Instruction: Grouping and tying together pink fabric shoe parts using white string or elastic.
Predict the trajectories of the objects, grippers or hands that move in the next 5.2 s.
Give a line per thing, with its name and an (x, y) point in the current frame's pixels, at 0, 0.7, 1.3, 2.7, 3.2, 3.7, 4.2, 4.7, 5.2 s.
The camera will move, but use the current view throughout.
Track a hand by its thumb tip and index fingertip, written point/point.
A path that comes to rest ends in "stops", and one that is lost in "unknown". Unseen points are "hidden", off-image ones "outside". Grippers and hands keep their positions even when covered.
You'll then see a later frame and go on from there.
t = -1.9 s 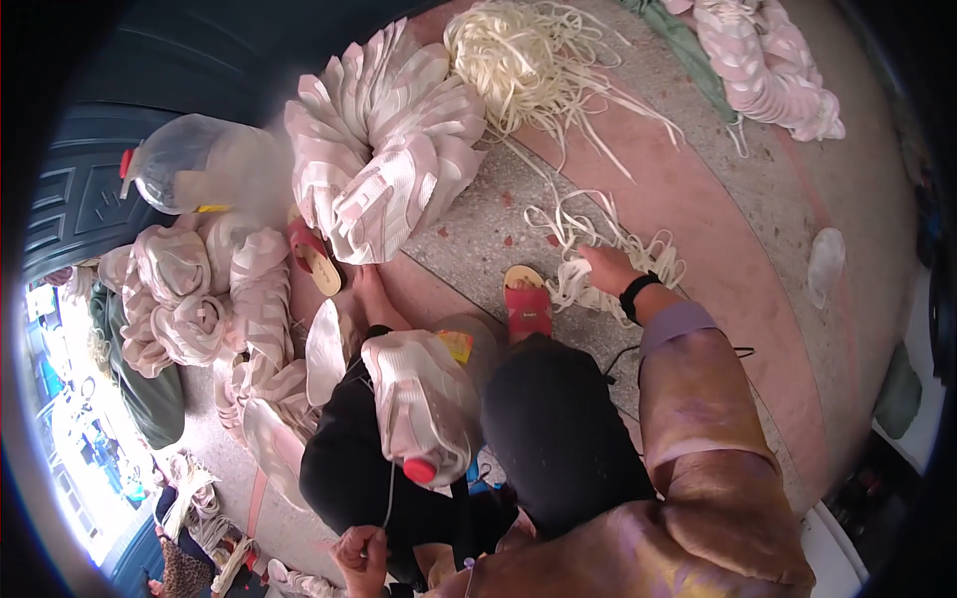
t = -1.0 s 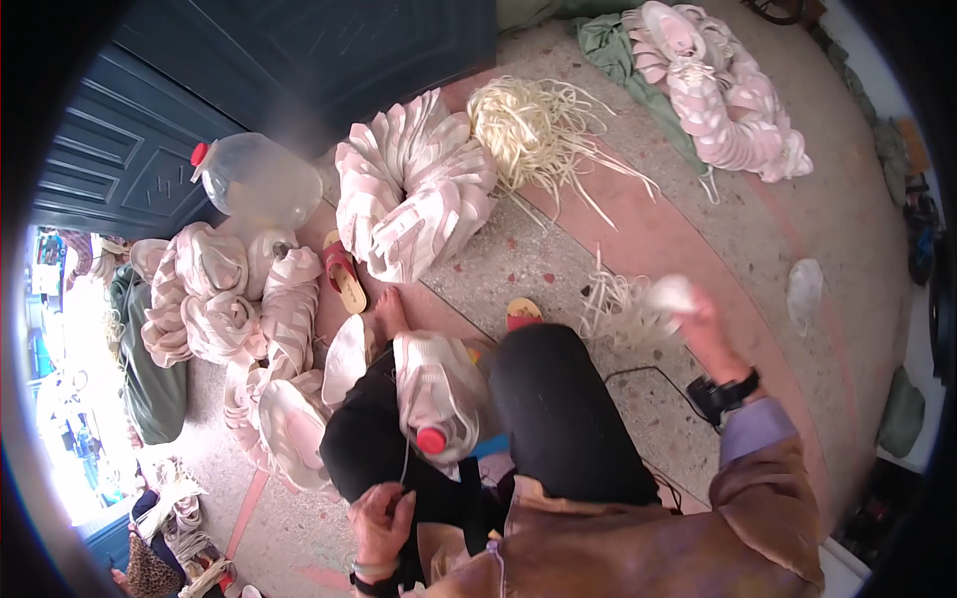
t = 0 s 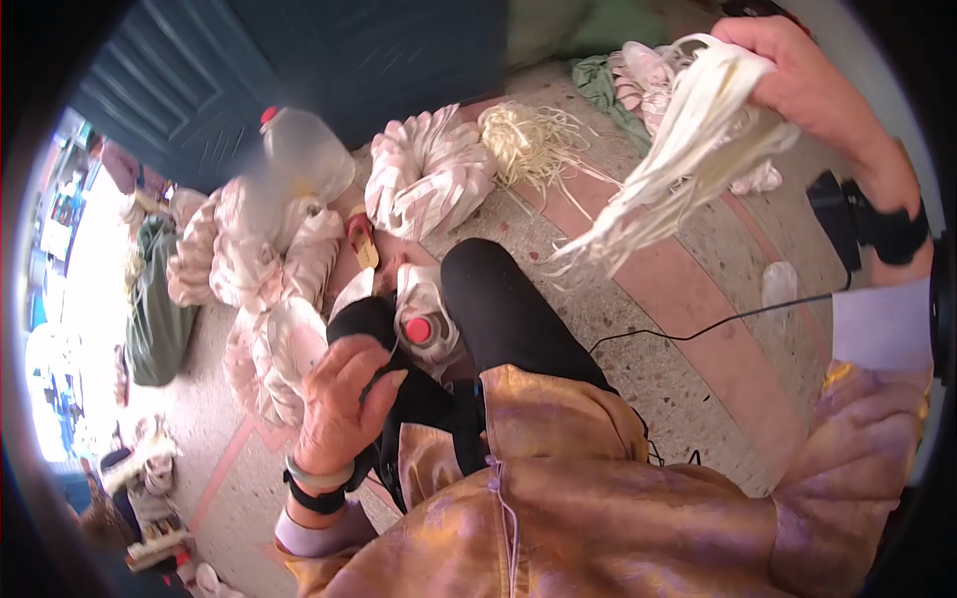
bundle of white laces: (688, 142) (380, 449) (429, 413) (455, 390) (463, 389) (465, 384) (480, 362) stops
single white lace: hidden hidden hidden (430, 290) (580, 234) (694, 197) (475, 314) (517, 249) (498, 286)
left hand: (393, 372)/(382, 357) (351, 460)/(294, 400) (349, 448)/(350, 437) (397, 428)/(389, 424) (397, 433)/(391, 432) (398, 429)/(387, 414) (474, 349)/(481, 324) (334, 306)/(347, 312) (478, 312)/(469, 323)
right hand: (726, 79)/(705, 79) (333, 453)/(332, 447) (428, 353)/(427, 354) (487, 157)/(482, 164) unknown

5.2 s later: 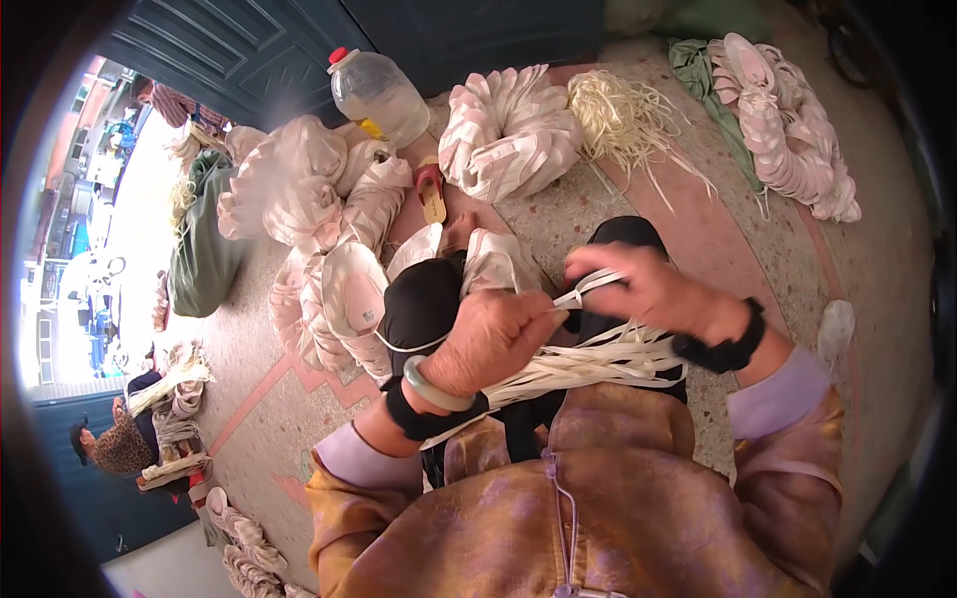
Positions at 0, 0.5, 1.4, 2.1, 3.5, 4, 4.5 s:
single white lace: (580, 290) (538, 368) (541, 381) (620, 336) (601, 346) (498, 375) (544, 339)
left hand: (554, 317)/(543, 326) (526, 400)/(516, 396) (536, 417)/(529, 411) (542, 397)/(534, 392) (522, 418)/(508, 415) (516, 403)/(514, 399) (502, 357)/(491, 359)
right hand: (592, 296)/(574, 262) (558, 369)/(561, 368) (557, 398)/(552, 384) (683, 303)/(685, 307) (680, 299)/(681, 292) (510, 391)/(504, 366) (594, 316)/(601, 320)

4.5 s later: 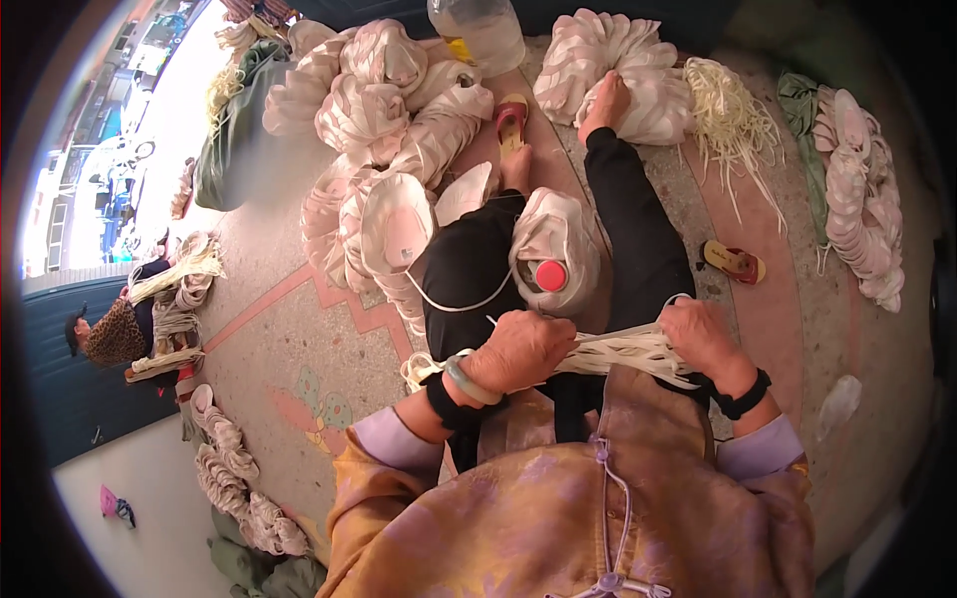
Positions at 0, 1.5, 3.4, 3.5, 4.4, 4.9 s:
single white lace: (616, 336) (565, 281) (659, 269) (662, 269) (669, 275) (601, 270)
thin white cord: (461, 308) (461, 308) (510, 362) (514, 360) (510, 312) (528, 292)
left hand: (572, 346)/(560, 344) (435, 292)/(422, 287) (477, 393)/(450, 413) (480, 391)/(453, 412) (495, 346)/(484, 346) (518, 315)/(510, 307)
right hand: (666, 326)/(671, 332) (575, 292)/(579, 290) (584, 267)/(583, 261) (583, 267)/(582, 262) (576, 261)/(581, 253) (592, 275)/(602, 256)

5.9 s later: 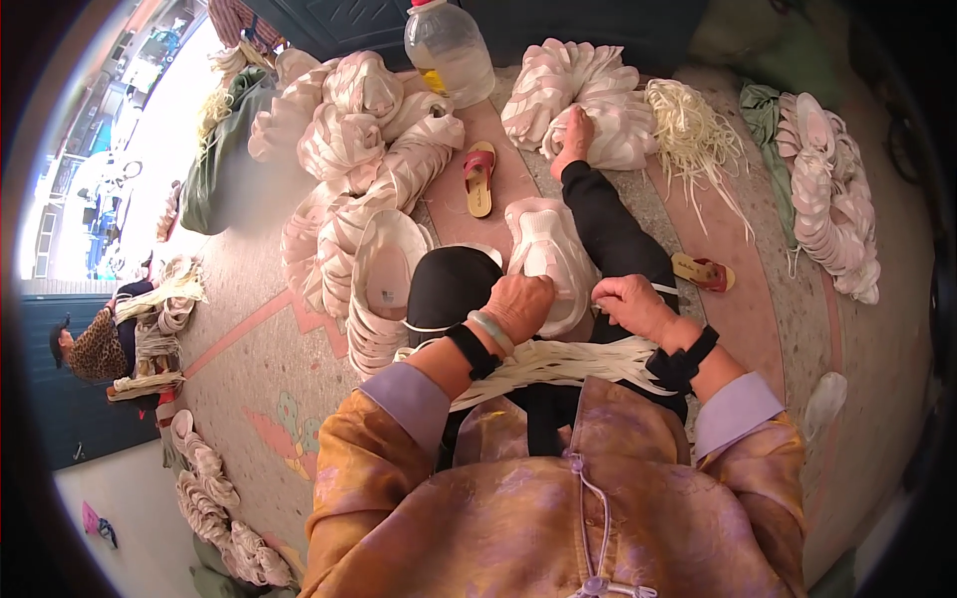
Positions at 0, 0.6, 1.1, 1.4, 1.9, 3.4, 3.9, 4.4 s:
single white lace: (598, 299) (589, 253) (561, 227) (581, 220) (613, 253) (564, 281) (566, 255) (561, 255)
left hand: (542, 298)/(537, 294) (543, 314)/(531, 306) (552, 323)/(538, 313) (548, 328)/(537, 318) (543, 326)/(536, 307) (519, 298)/(513, 294) (523, 295)/(514, 293) (544, 264)/(527, 262)
right hand: (600, 298)/(595, 300) (594, 252)/(594, 252) (567, 228)/(573, 230) (585, 201)/(586, 207) (608, 210)/(606, 216) (568, 283)/(563, 282) (577, 264)/(575, 265) (570, 254)/(569, 253)

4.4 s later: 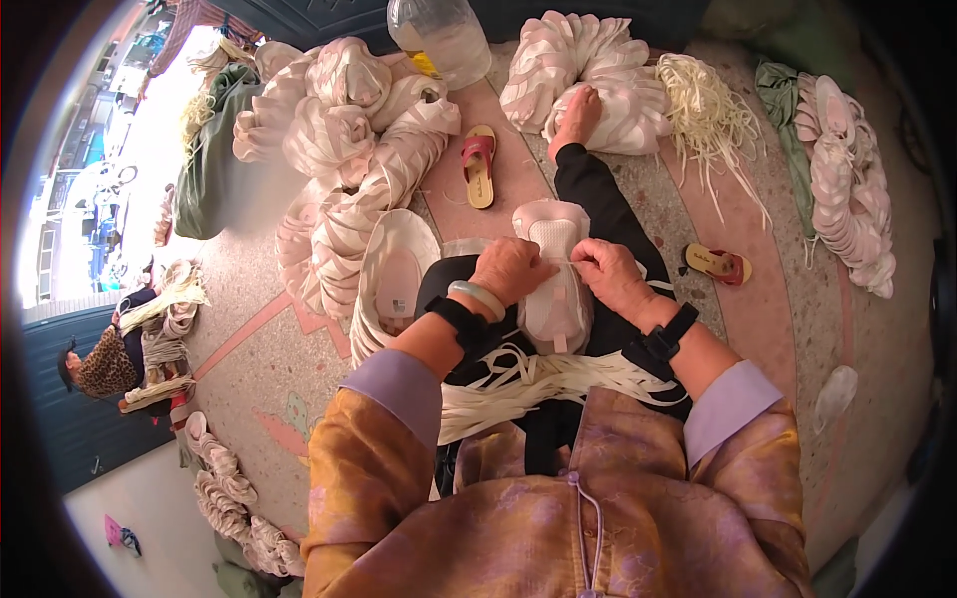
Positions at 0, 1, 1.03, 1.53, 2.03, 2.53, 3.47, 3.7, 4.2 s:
left hand: (549, 272)/(531, 269) (553, 266)/(533, 266) (552, 267)/(533, 266) (551, 272)/(536, 268) (553, 263)/(536, 263) (553, 263)/(535, 264) (541, 257)/(535, 270) (477, 195)/(496, 201) (421, 204)/(439, 203)
right hand: (578, 261)/(577, 260) (572, 262)/(574, 262) (573, 262)/(574, 262) (574, 261)/(570, 261) (576, 263)/(572, 261) (574, 259)/(571, 261) (560, 259)/(566, 253) (566, 257)/(575, 250) (564, 244)/(568, 247)

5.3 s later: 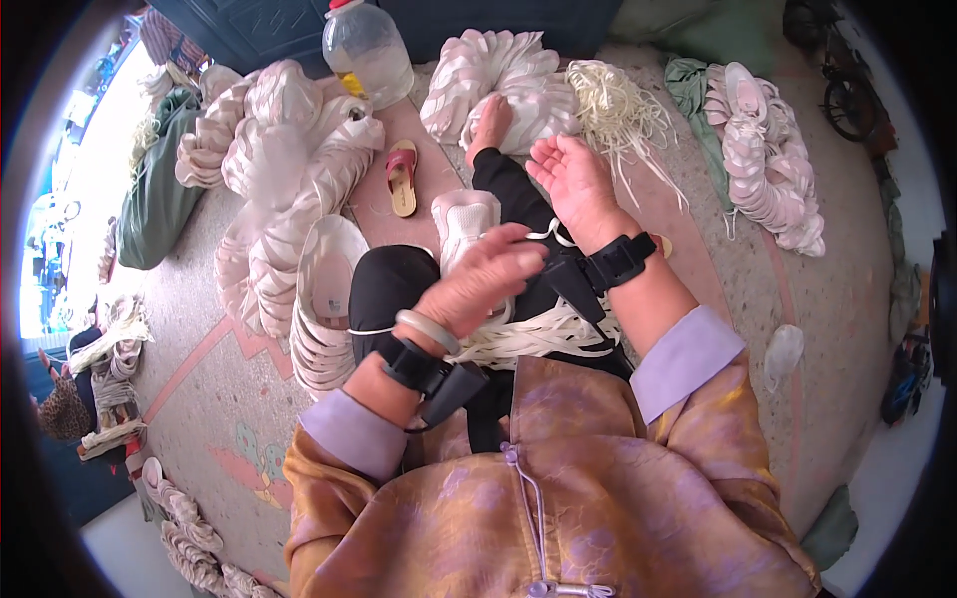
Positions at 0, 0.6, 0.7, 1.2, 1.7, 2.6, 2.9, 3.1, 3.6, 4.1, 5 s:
single white lace: (547, 232) (547, 232) (547, 232) (547, 232) (547, 232) (547, 232) (547, 232) (547, 232) (547, 232) (489, 236) (478, 242)
pink and white fabric shoe upper: (467, 224) (467, 224) (467, 224) (467, 224) (467, 224) (467, 224) (467, 224) (467, 224) (467, 224) (474, 254) (474, 256)
left hand: (527, 252)/(533, 236) (615, 292)/(606, 274) (617, 296)/(608, 280) (628, 303)/(623, 301) (489, 225)/(511, 240) (414, 115)/(418, 122) (454, 141)/(449, 129) (454, 147)/(457, 132) (410, 180)/(417, 190) (457, 250)/(455, 244) (463, 254)/(460, 244)
right hand: (559, 137)/(550, 140) (609, 109)/(599, 110) (606, 104)/(599, 103) (525, 177)/(501, 165) (509, 194)/(510, 203) (402, 297)/(402, 284) (399, 293)/(404, 285) (388, 294)/(397, 282) (441, 276)/(434, 269) (504, 237)/(501, 234) (490, 239)/(490, 239)

